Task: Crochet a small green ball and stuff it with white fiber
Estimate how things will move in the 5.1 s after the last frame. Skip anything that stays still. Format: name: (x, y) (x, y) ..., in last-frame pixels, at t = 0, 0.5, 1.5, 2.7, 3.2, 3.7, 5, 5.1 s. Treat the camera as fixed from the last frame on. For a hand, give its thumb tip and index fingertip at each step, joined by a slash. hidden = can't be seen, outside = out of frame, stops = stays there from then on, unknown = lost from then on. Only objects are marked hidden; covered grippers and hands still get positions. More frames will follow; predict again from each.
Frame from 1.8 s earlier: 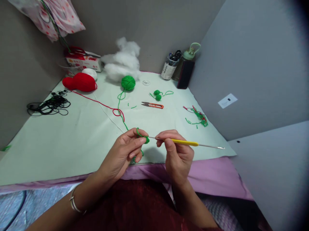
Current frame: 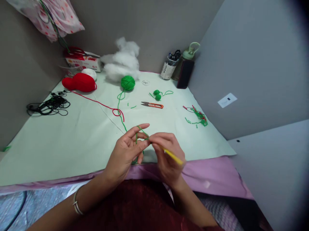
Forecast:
yellow-handled crochet hook: (174, 157) (178, 137) (176, 143) (174, 159) (178, 143) (179, 139) (179, 142) (178, 144)
right hand: (153, 145)/(147, 139) (162, 135)/(155, 135) (160, 138)/(152, 138) (155, 148)/(147, 144) (159, 138)/(152, 137) (163, 137)/(156, 137) (160, 138)/(153, 137) (157, 141)/(150, 138)

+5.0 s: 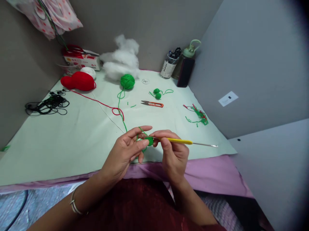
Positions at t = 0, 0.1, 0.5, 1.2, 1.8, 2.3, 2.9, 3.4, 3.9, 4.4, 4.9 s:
yellow-handled crochet hook: (180, 141) (178, 143) (181, 137) (175, 136) (179, 133) (178, 152) (176, 147) (177, 140) (181, 145) (184, 139) (177, 145)
left hand: (154, 140)/(153, 128) (153, 141)/(152, 128) (150, 138)/(152, 127) (154, 143)/(155, 130) (151, 140)/(151, 128) (149, 140)/(148, 126) (152, 139)/(151, 126) (151, 139)/(152, 128) (148, 139)/(147, 129) stops
right hand: (161, 137)/(153, 136) (157, 140)/(150, 137) (165, 135)/(157, 136) (162, 135)/(155, 137) (167, 132)/(160, 135) (157, 145)/(149, 142) (155, 141)/(148, 138) (160, 135)/(154, 135) (162, 141)/(153, 139) (165, 136)/(156, 136) (160, 140)/(153, 136)

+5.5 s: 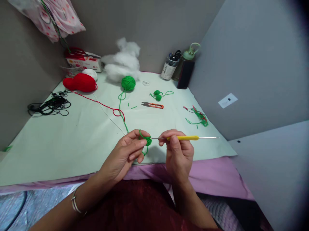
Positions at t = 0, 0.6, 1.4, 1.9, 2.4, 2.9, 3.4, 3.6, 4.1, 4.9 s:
yellow-handled crochet hook: (186, 138) (187, 139) (177, 135) (185, 128) (194, 120) (203, 113) (168, 129) (168, 132) (173, 132) (178, 150)
small green crochet piece with working yarn: (148, 141) (148, 141) (151, 143) (210, 129) (237, 119) (185, 122) (127, 154) (128, 145) (139, 140) (137, 142)
left hand: (149, 140)/(149, 137) (150, 140)/(150, 138) (151, 141)/(152, 124) (78, 77)/(73, 79) (75, 92)/(80, 101) unknown
right hand: (172, 135)/(164, 137) (171, 135)/(164, 137) (165, 132)/(157, 134) (213, 116)/(206, 118) (241, 113)/(243, 114) (200, 108)/(190, 113) (143, 135)/(129, 141) (149, 130)/(136, 134) (159, 131)/(150, 135) (154, 146)/(144, 145)

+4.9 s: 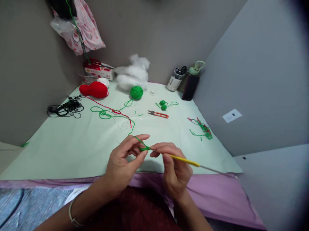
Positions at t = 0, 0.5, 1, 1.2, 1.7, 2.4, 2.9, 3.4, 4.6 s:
yellow-handled crochet hook: (184, 160) (177, 152) (181, 147) (181, 147) (185, 147) (180, 149) (178, 151) (181, 148) (174, 149)
left hand: (148, 150)/(148, 136) (152, 147)/(151, 133) (150, 143)/(151, 135) (153, 146)/(154, 136) (151, 148)/(151, 137) (151, 146)/(151, 135) (153, 148)/(154, 139) (150, 145)/(152, 135) (150, 147)/(150, 134)
right hand: (162, 155)/(153, 152) (161, 147)/(154, 148) (166, 144)/(159, 146) (163, 143)/(156, 144) (169, 145)/(161, 146) (165, 144)/(158, 145) (162, 146)/(155, 145) (165, 145)/(159, 145) (162, 145)/(154, 147)

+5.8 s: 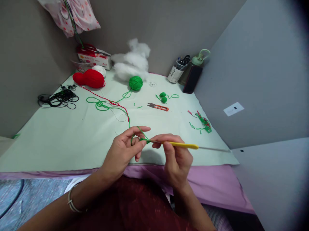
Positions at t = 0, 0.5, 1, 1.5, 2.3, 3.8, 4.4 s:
yellow-handled crochet hook: (184, 145) (186, 142) (181, 148) (179, 135) (186, 140) (173, 168) (160, 171)
right hand: (165, 142)/(156, 140) (167, 139)/(160, 138) (161, 141)/(156, 137) (169, 133)/(162, 136) (168, 138)/(161, 138) (157, 151)/(150, 147) (152, 148)/(147, 142)

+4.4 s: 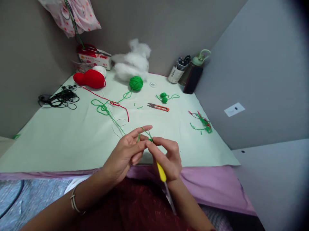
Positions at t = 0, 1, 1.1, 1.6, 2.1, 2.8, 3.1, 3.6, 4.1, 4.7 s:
yellow-handled crochet hook: (161, 172) (183, 141) (181, 137) (187, 144) (164, 179) (172, 162) (187, 141) (182, 137) (177, 171) (188, 153)
right hand: (153, 149)/(148, 143) (168, 137)/(161, 138) (171, 135)/(164, 138) (168, 142)/(159, 143) (154, 154)/(149, 149) (155, 146)/(151, 141) (170, 139)/(162, 138) (171, 137)/(163, 139) (159, 155)/(154, 149) (165, 146)/(158, 142)

